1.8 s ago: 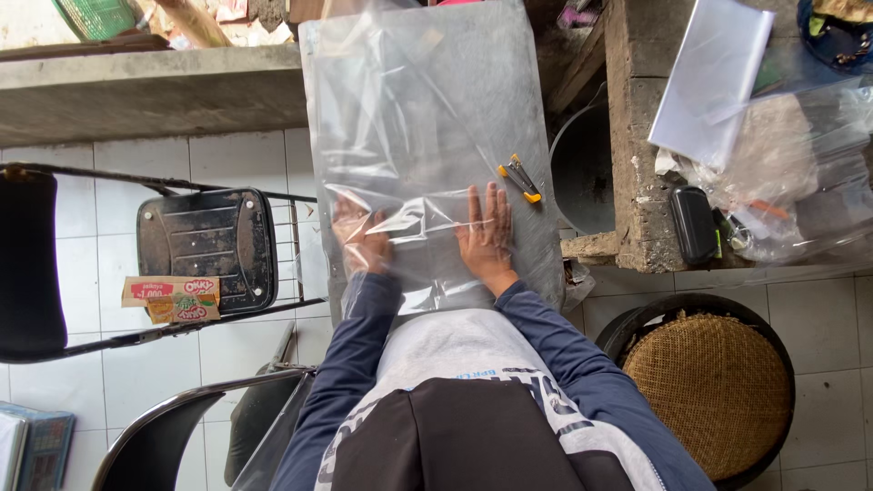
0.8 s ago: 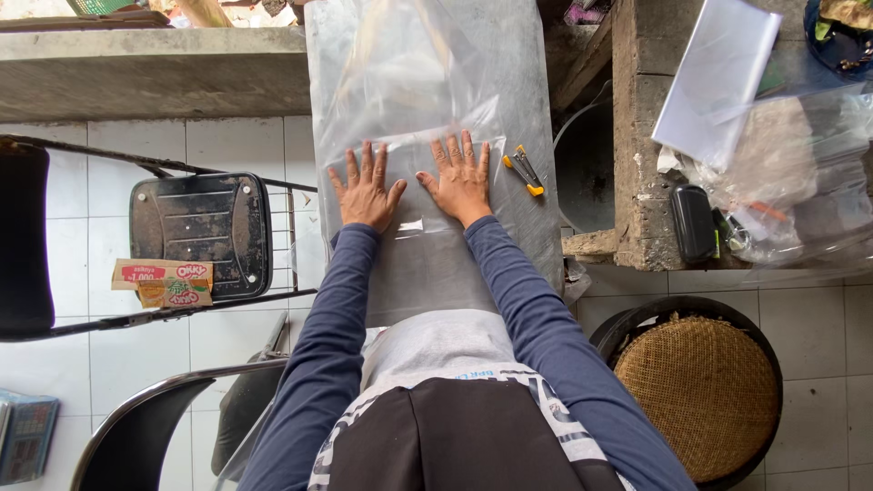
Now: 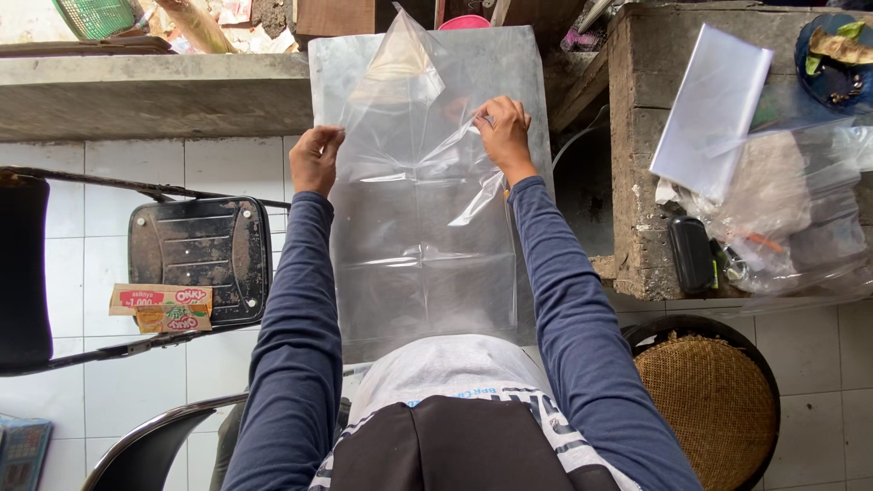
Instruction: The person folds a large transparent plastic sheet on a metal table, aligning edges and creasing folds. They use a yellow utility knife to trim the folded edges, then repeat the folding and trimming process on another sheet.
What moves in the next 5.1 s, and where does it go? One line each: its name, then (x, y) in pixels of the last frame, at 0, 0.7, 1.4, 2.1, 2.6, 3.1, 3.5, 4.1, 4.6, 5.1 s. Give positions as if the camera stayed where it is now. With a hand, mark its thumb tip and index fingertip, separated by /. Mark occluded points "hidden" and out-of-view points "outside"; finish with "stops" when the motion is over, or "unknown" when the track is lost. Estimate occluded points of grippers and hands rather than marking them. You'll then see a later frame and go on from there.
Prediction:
large transparent plastic bag: (423, 184) (420, 175) (412, 182) (406, 200) (430, 202) (218, 146) (378, 176) (401, 163) (420, 160) (424, 157)
left hand: (341, 132)/(334, 129) (292, 127)/(283, 128) (237, 120)/(215, 124) (213, 139)/(205, 144) (295, 174)/(290, 164) (244, 215)/(260, 242) (458, 244)/(458, 242) (344, 237)/(326, 227) (350, 231)/(338, 218) (422, 165)/(420, 163)
right hand: (475, 119)/(479, 115) (503, 99)/(517, 100) (558, 108)/(584, 107) (577, 131)/(591, 124) (611, 111)/(597, 101) (564, 156)/(562, 153) (445, 216)/(449, 201) (470, 206)/(476, 193) (488, 227)/(495, 215) (434, 168)/(433, 162)

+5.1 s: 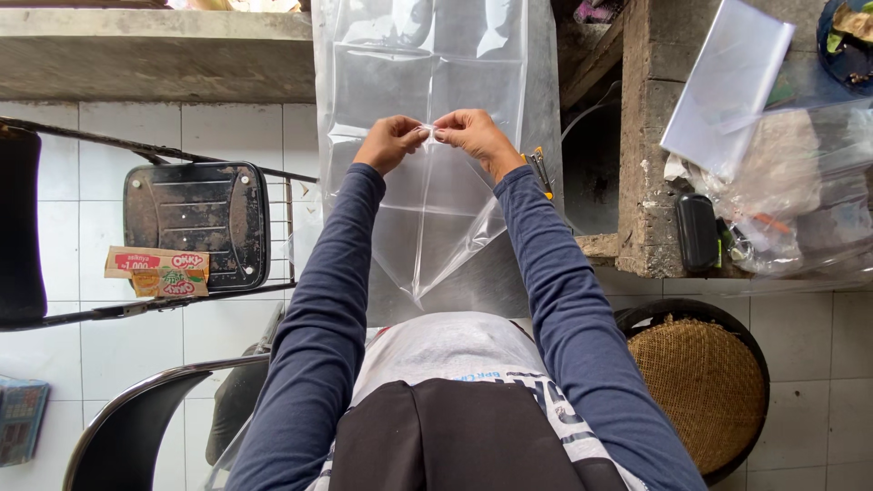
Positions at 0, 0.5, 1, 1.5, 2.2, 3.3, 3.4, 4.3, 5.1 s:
left hand: (426, 131)/(424, 130) (429, 135)/(407, 118) (419, 129)/(414, 129) (413, 121)/(406, 121) (374, 164)/(368, 171) (425, 272)/(418, 260) (421, 272)/(414, 258) (416, 261)/(422, 265) (432, 257)/(421, 231)
right hand: (439, 134)/(437, 128) (429, 120)/(421, 122) (433, 108)/(429, 104) (434, 116)/(435, 118) (482, 180)/(484, 184) (439, 248)/(437, 251) (440, 246)/(440, 249) (441, 253)/(441, 251) (429, 221)/(423, 196)

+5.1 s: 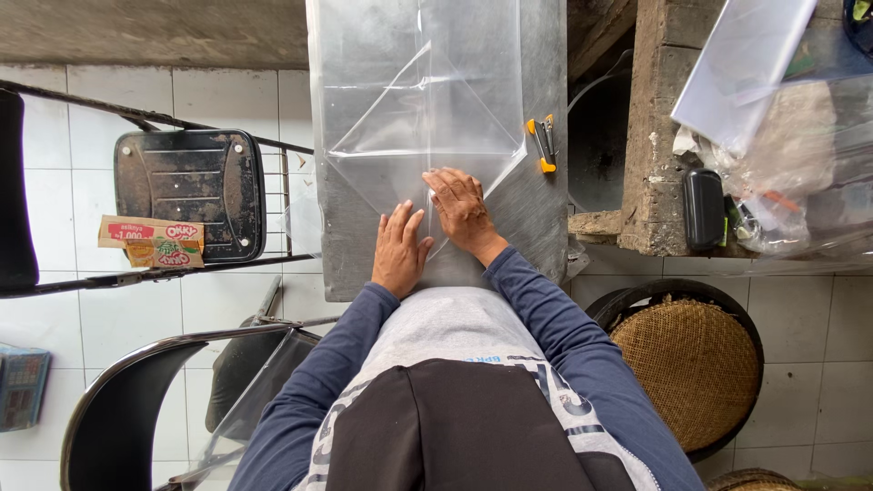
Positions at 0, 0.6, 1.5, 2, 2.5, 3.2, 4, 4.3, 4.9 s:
large transparent plastic bag: (426, 93) (428, 96) (423, 86) (425, 89) (417, 89) (433, 111) stops
left hand: (432, 237)/(422, 209) (431, 255)/(441, 229) (439, 267)/(442, 238) (317, 115)/(305, 127) (333, 127)/(315, 139) (348, 173)/(346, 180) (350, 166)/(351, 166) (364, 185)/(352, 182) (418, 174)/(420, 148)
right hand: (430, 198)/(425, 172) (411, 170)/(412, 129) (402, 109)/(406, 61) (511, 54)/(529, 49) (505, 102)/(500, 87) (529, 160)/(531, 170) (472, 166)/(474, 138) (445, 203)/(452, 152) (437, 211)/(450, 154)

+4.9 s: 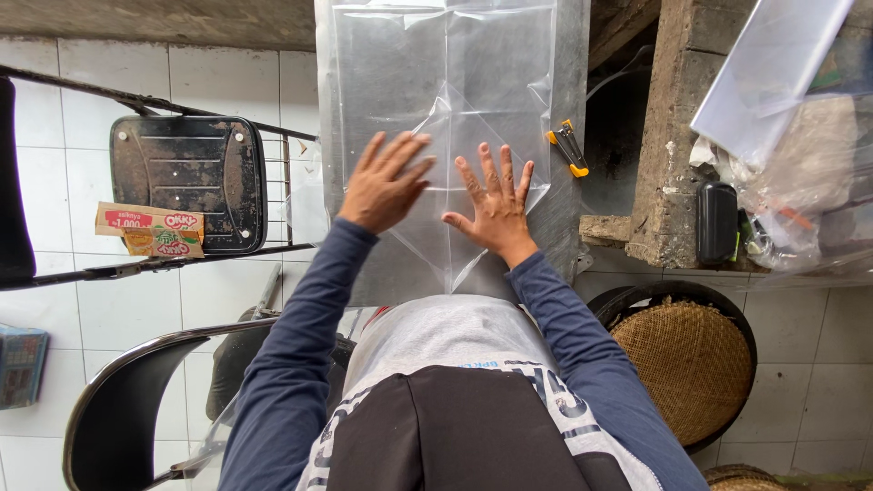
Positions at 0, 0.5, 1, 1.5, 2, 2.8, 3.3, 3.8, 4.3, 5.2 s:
left hand: (424, 184)/(428, 157) (453, 166)/(458, 126) (460, 144)/(455, 103) (451, 132)/(453, 102) (460, 145)/(458, 108) (460, 141)/(455, 105) (459, 139)/(454, 104) (444, 152)/(438, 113) (438, 217)/(444, 176) (434, 281)/(452, 253)
right hand: (443, 221)/(458, 164) (434, 274)/(427, 228) (433, 276)/(423, 230) (432, 276)/(423, 230) (485, 111)/(494, 99) (479, 148)/(484, 150) (534, 172)/(546, 162) (440, 188)/(464, 135) (441, 192)/(464, 136) (441, 188)/(470, 131)

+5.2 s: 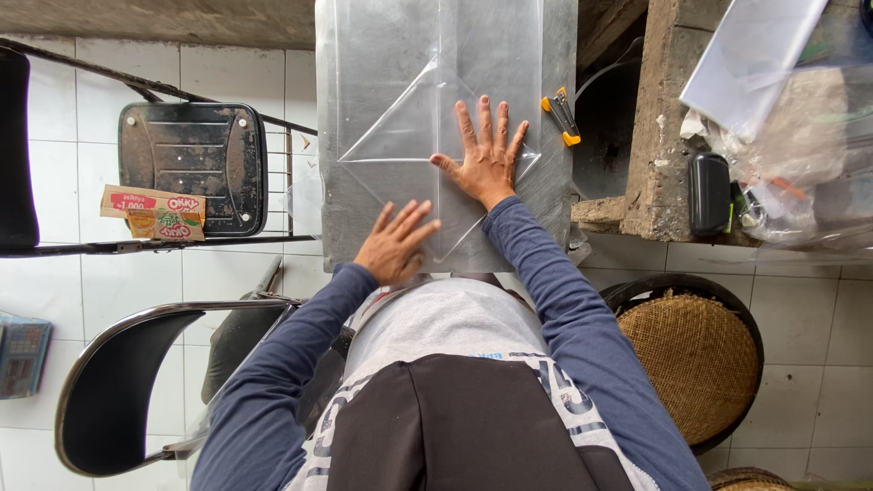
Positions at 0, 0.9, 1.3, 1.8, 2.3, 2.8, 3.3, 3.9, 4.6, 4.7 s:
left hand: (426, 255)/(444, 225) (431, 199)/(422, 191) (422, 205)/(410, 189) (421, 207)/(404, 180) (420, 199)/(405, 177) (431, 241)/(434, 208) (419, 213)/(419, 190) (410, 132)/(445, 145) (402, 127)/(430, 141) (418, 142)/(429, 146)
right hand: (433, 162)/(461, 106) (464, 192)/(470, 200) (459, 196)/(470, 202) (473, 198)/(461, 190) (441, 212)/(452, 185) (439, 209)/(434, 181) (441, 214)/(434, 183) (443, 92)/(448, 68) (436, 174)/(431, 164) (435, 180)/(431, 170)

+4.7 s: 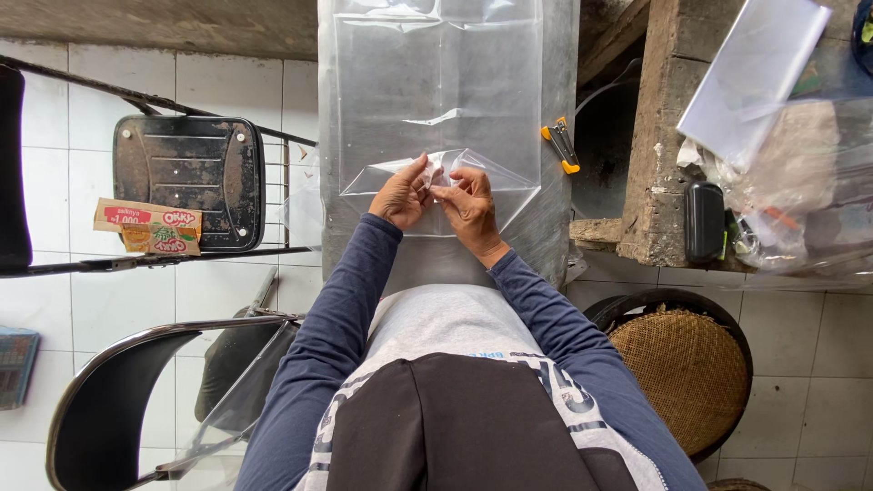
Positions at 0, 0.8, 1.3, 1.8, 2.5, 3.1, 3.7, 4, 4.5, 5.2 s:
yellow and metal stapler: (561, 146) (561, 146) (561, 146) (561, 146) (561, 146) (561, 146) (561, 146) (561, 146) (559, 139) (486, 195)
left hand: (420, 159)/(430, 163) (435, 177)/(430, 161) (377, 157)/(395, 166) (423, 175)/(394, 161) (431, 200)/(428, 182) (434, 204)/(419, 183) (435, 204)/(431, 188) (436, 204)/(433, 199) stops
right hand: (437, 198)/(433, 188) (455, 164)/(483, 142) (449, 166)/(472, 132) (445, 186)/(460, 142) (447, 192)/(461, 153) (451, 183)/(470, 149) (449, 191)/(453, 184) (448, 190)/(447, 186) (544, 147)/(565, 130) (488, 200)/(482, 193)

